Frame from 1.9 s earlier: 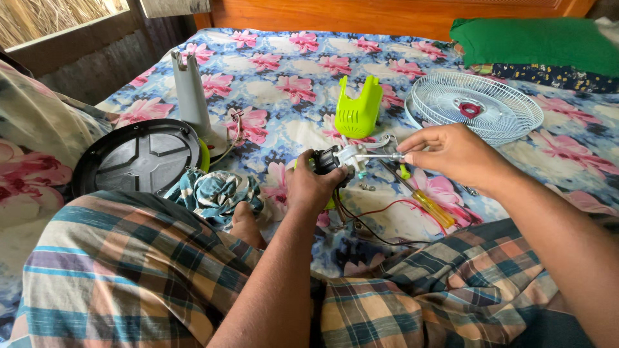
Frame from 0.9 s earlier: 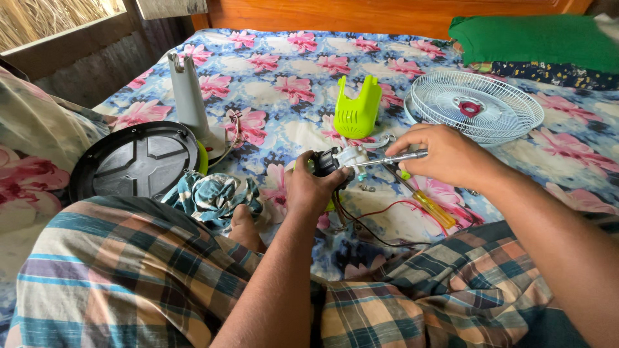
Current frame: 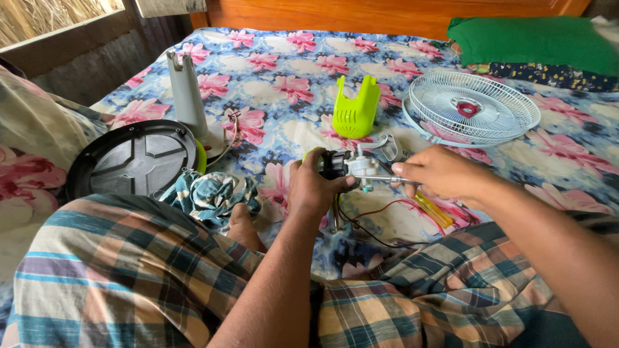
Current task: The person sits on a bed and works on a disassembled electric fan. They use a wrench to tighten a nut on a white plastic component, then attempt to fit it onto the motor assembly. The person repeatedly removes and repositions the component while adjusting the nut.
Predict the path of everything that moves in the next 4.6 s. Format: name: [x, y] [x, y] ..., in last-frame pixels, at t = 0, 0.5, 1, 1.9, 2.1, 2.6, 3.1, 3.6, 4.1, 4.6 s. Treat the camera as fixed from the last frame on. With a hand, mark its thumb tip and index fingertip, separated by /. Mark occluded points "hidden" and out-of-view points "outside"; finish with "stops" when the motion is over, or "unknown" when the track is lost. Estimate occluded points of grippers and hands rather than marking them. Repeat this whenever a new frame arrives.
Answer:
fan motor assembly with white gearbox and green plate: [337, 165] [336, 163] [343, 168] [350, 170] [351, 174] [345, 168] [329, 144] [318, 137] [296, 129] [280, 129]
silver metal wrench: [389, 179] [391, 184] [396, 189] [388, 194] [405, 207] [431, 194] [414, 217] [425, 224] stops
left hand: [353, 184]/[320, 151] [355, 183]/[319, 150] [358, 190]/[330, 150] [345, 196]/[340, 150] [342, 196]/[341, 152] [342, 189]/[332, 146] [325, 156]/[303, 142] [317, 149]/[281, 136] [300, 144]/[259, 145] [284, 142]/[268, 142]
right hand: [396, 175]/[407, 186] [395, 185]/[395, 187] [391, 190]/[392, 191] [390, 196]/[385, 205] [390, 197]/[383, 213] [416, 191]/[410, 185] [394, 194]/[388, 183] [370, 167]/[370, 173] [367, 181]/[377, 199] [394, 212]/[390, 216]

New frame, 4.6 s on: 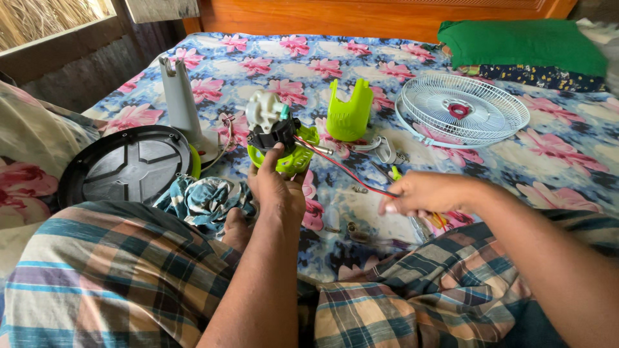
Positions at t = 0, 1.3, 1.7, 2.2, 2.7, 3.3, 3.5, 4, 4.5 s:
fan motor assembly with white gearbox and green plate: [274, 133] [309, 130] [305, 128] [355, 132] [380, 136] [373, 146] [364, 154] [326, 160] [323, 161]
left hand: [278, 147]/[262, 147] [305, 144]/[291, 138] [301, 144]/[291, 135] [308, 139]/[331, 138] [335, 145]/[344, 148] [318, 156]/[317, 175] [330, 154]/[336, 169] [290, 160]/[331, 158] [287, 165]/[322, 161]
right hand: [389, 214]/[385, 218] [354, 186]/[349, 195] [370, 162]/[360, 158] [364, 156]/[363, 143] [375, 152]/[364, 158] [366, 163]/[366, 164] [352, 175]/[364, 166] [377, 157]/[369, 149] [379, 128]/[375, 145]

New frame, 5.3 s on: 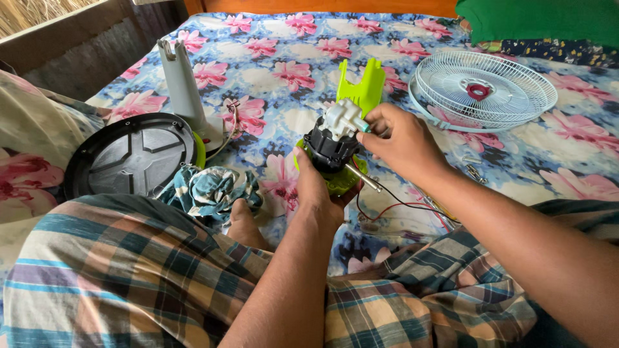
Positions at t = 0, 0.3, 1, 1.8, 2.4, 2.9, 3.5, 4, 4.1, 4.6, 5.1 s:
fan motor assembly with white gearbox and green plate: [333, 146] [330, 147] [333, 147] [334, 146] [332, 145] [333, 146] [362, 151] [359, 158] [360, 158] [367, 157] [368, 157]
left hand: [295, 150]/[331, 148] [294, 151]/[333, 149] [295, 150]/[334, 148] [295, 149]/[335, 147] [295, 148]/[332, 145] [295, 149]/[335, 147] [323, 141]/[358, 152] [317, 147]/[344, 160] [317, 145]/[345, 157] [327, 139]/[339, 162] [331, 140]/[344, 163]
right hand: [361, 137]/[369, 127] [374, 125]/[366, 133] [373, 127]/[371, 139] [373, 124]/[372, 135] [375, 122]/[377, 132] [370, 122]/[370, 138] [377, 157]/[366, 92] [379, 178]/[357, 115] [375, 172]/[356, 113] [384, 114]/[379, 125] [386, 110]/[380, 120]

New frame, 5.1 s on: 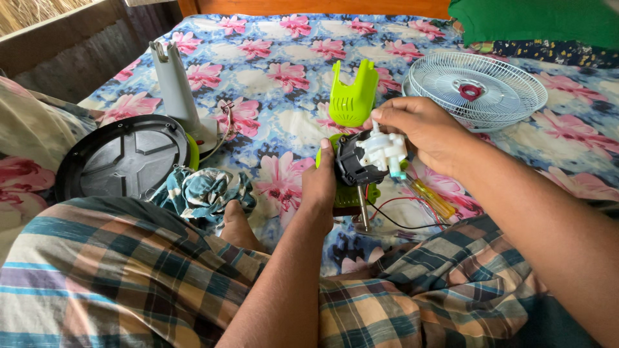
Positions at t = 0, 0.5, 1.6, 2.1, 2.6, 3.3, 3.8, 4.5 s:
fan motor assembly with white gearbox and green plate: [362, 159] [362, 160] [347, 146] [334, 138] [336, 135] [331, 136] stops
left hand: [325, 143]/[339, 166] [325, 143]/[338, 166] [303, 136]/[344, 140] [321, 139]/[358, 143] [329, 140]/[365, 146] [319, 137]/[359, 144] stops
right hand: [379, 114]/[373, 123] [378, 114]/[372, 124] [394, 136]/[385, 144] [381, 148]/[364, 144] [374, 148]/[358, 152] [375, 144]/[356, 146] [376, 145]/[359, 148] [376, 145]/[356, 143]

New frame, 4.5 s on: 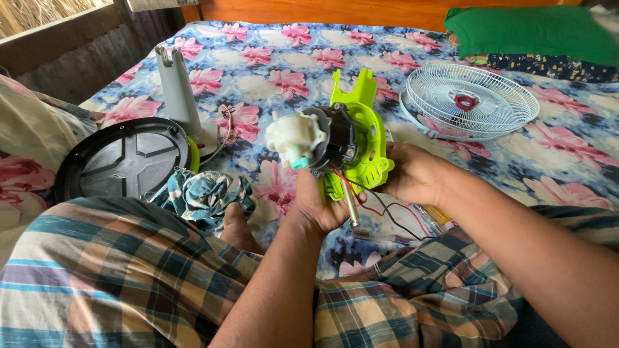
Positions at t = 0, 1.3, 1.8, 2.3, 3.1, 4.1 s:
fan motor assembly with white gearbox and green plate: [329, 140] [394, 182] [395, 180] [392, 178] [391, 180] [383, 173]
left hand: [318, 140]/[358, 148] [369, 153]/[399, 179] [369, 151]/[399, 181] [366, 153]/[397, 179] [365, 153]/[394, 179] [362, 154]/[389, 173]
right hand: [375, 149]/[355, 147] [389, 126]/[374, 134] [388, 121]/[374, 134] [388, 122]/[374, 133] [408, 93]/[397, 125] [411, 121]/[402, 129]

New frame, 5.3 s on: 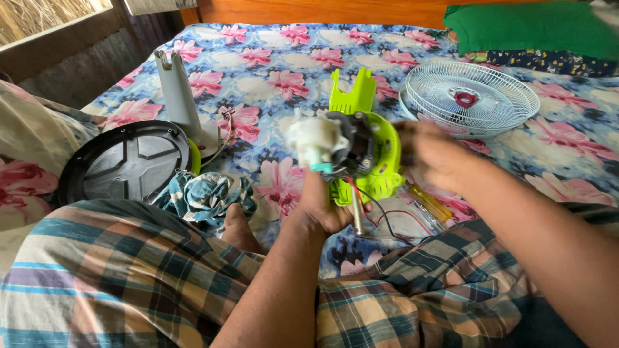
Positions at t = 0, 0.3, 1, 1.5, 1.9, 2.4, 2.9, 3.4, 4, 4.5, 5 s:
fan motor assembly with white gearbox and green plate: [344, 148] [376, 164] [375, 165] [338, 145] [334, 147] [331, 145] [360, 159] [372, 172] [374, 176] [376, 175] [359, 161]
left hand: [326, 145]/[365, 159] [353, 152]/[383, 167] [352, 154]/[380, 170] [325, 145]/[363, 157] [322, 144]/[364, 156] [317, 143]/[360, 153] [327, 150]/[361, 159] [340, 151]/[365, 170] [342, 152]/[364, 175] [343, 152]/[362, 174] [324, 139]/[329, 162]
right hand: [395, 141]/[383, 131] [408, 120]/[372, 107] [400, 110]/[372, 108] [388, 162]/[372, 159] [383, 152]/[366, 159] [377, 155]/[358, 160] [408, 103]/[388, 98] [382, 126]/[369, 131] [381, 131]/[374, 136] [377, 129]/[370, 136] [382, 133]/[370, 131]

